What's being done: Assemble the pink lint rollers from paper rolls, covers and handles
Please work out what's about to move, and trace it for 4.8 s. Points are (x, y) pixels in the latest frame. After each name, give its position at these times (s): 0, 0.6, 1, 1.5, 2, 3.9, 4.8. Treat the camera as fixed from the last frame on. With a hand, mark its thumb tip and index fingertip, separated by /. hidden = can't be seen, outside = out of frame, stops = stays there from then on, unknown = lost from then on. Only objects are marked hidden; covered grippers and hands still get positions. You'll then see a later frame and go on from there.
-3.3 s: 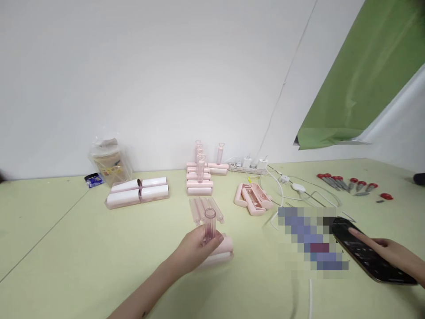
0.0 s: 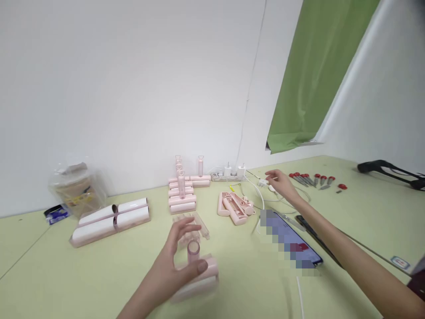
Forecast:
pink lint roller with clear handle: (196, 276) (196, 280) (193, 281) (196, 279) (195, 279) (208, 191) (201, 185)
pink handle cap with loop: hidden hidden hidden (195, 236) (190, 240) (243, 162) (201, 160)
left hand: (204, 258)/(192, 223) (192, 235)/(203, 256) (192, 233)/(204, 256) (181, 229)/(203, 252) (196, 237)/(199, 259) unknown
right hand: (261, 176)/(261, 176) (248, 204)/(249, 205) unknown

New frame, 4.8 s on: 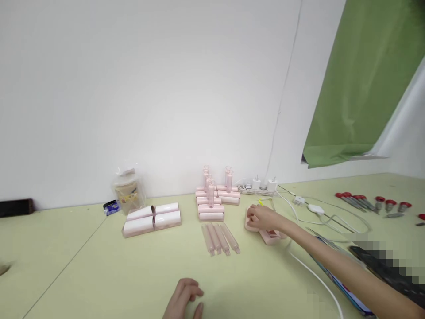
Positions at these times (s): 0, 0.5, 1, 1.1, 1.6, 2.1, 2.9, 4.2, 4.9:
white paper roll: (167, 217) (171, 217) (183, 254) (189, 253) (266, 274) (276, 253) (253, 304) outside (255, 316)
translucent pink roller cover: (168, 223) (172, 224) (183, 262) (189, 262) (241, 252) (215, 271) (204, 271) stops
pink roller frame: (251, 222) (248, 216) (256, 214) stops
round pink roller end plug: hidden hidden hidden hidden hidden (256, 251) hidden outside (245, 315)
round pink roller end plug: hidden hidden hidden hidden hidden (256, 236) hidden hidden (275, 301)
right hand: (247, 220)/(250, 219) (252, 226)/(248, 222) (254, 268)/(244, 259) (244, 273)/(233, 254) (255, 242)/(232, 250) (264, 232)/(255, 237) unknown

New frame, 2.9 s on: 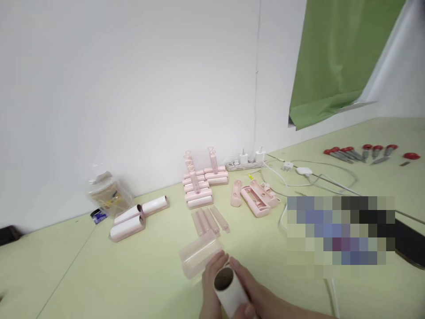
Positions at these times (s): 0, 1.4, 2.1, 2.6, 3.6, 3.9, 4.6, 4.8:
white paper roll: (232, 292) (238, 314) (231, 313) (246, 318) (235, 294) (227, 288) (209, 275) (214, 268)
round pink roller end plug: hidden (242, 312) (226, 303) (223, 310) outside (215, 313) (208, 294) (223, 287)
round pink roller end plug: hidden hidden (256, 282) (244, 273) hidden hidden hidden hidden
left hand: (240, 303)/(222, 258) (231, 304)/(235, 279) (225, 294)/(241, 299) outside (224, 265)/(241, 263) unknown

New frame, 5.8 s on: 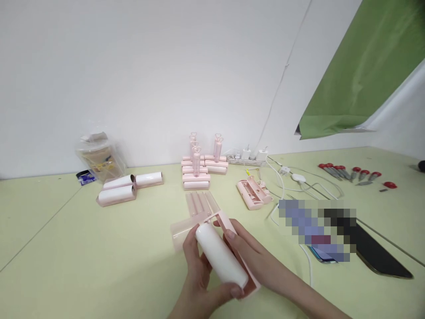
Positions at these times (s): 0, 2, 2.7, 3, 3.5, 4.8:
white paper roll: (221, 257) (201, 315) (202, 267) (200, 264) (199, 245) (206, 259)
translucent pink roller cover: (186, 231) (186, 231) (186, 231) (186, 231) (203, 252) (208, 262)
pink roller frame: (238, 251) (230, 310) (221, 252) (220, 255) (194, 235) (204, 248)
translucent pink handle tube: (213, 203) (213, 203) (213, 203) (213, 203) (213, 203) (225, 204)
left hand: (241, 290)/(200, 226) outside (210, 283)/(215, 256) (216, 280)/(208, 241) (188, 268)/(185, 237) (191, 275)/(191, 241)
right hand: (227, 228)/(214, 223) outside/(233, 301) (223, 266)/(208, 237) (223, 269)/(222, 258) (194, 237)/(191, 229) (220, 204)/(218, 193)

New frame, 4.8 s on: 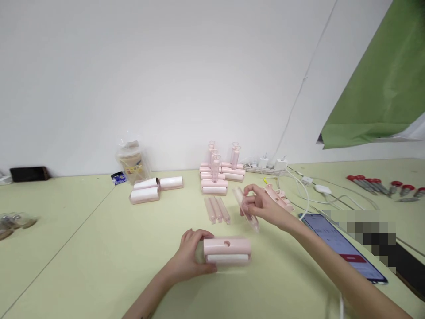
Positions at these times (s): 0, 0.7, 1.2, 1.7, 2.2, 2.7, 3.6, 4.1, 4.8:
white paper roll: (228, 259) (228, 258) (228, 259) (226, 262) (226, 260) (229, 261) (233, 261) (235, 261) (239, 257)
translucent pink roller cover: (228, 264) (228, 263) (229, 265) (227, 269) (227, 268) (230, 267) (233, 267) (235, 266) (240, 264)
pink roller frame: (227, 246) (225, 247) (226, 247) (225, 249) (225, 249) (228, 249) (235, 250) (237, 251) (239, 248)
translucent pink handle tube: (246, 207) (232, 227) (231, 230) (225, 234) (224, 233) (227, 234) (229, 237) stops
pink handle cap with loop: hidden hidden hidden hidden hidden (260, 192) (234, 216) (233, 213) (234, 211)
left hand: (213, 271)/(212, 241) (215, 272)/(213, 241) (215, 273)/(212, 242) (207, 273)/(209, 244) (206, 271)/(209, 243) (213, 266)/(200, 213) (213, 204)/(239, 240) (216, 214)/(237, 235) (220, 208)/(236, 227)
right hand: (241, 207)/(238, 197) (237, 235)/(228, 222) (233, 245)/(227, 233) (291, 183)/(283, 183) (258, 194)/(260, 196) (254, 186)/(254, 183) (232, 212)/(221, 208) (226, 224)/(218, 216) (227, 219)/(219, 222)

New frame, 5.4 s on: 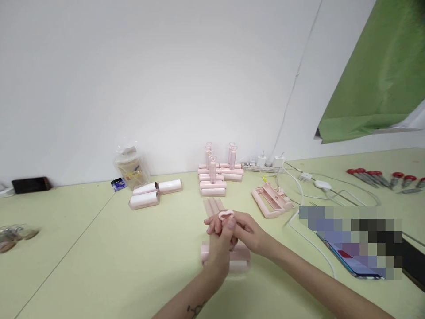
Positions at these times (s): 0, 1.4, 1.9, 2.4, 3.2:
white paper roll: (234, 265) (226, 275) (241, 178) (231, 181) (238, 181)
translucent pink roller cover: (235, 272) (224, 281) (240, 182) (231, 184) (238, 185)
pink roller frame: (233, 253) (227, 265) (242, 171) (231, 175) (238, 176)
translucent pink handle tube: (226, 239) (226, 246) (246, 161) (233, 164) (238, 163)
pink handle cap with loop: (226, 216) (227, 225) (246, 148) (234, 153) (239, 151)
white paper roll in translucent cover: (144, 200) (144, 200) (144, 198) (141, 201) (230, 245)
left hand: (231, 216)/(229, 232) (214, 209)/(236, 241) (154, 194)/(143, 183) (139, 203)/(129, 199) (228, 216)/(216, 230)
right hand: (224, 219)/(216, 235) (232, 277)/(221, 225) (245, 180)/(246, 172) (233, 176)/(234, 168) (233, 222)/(218, 239)

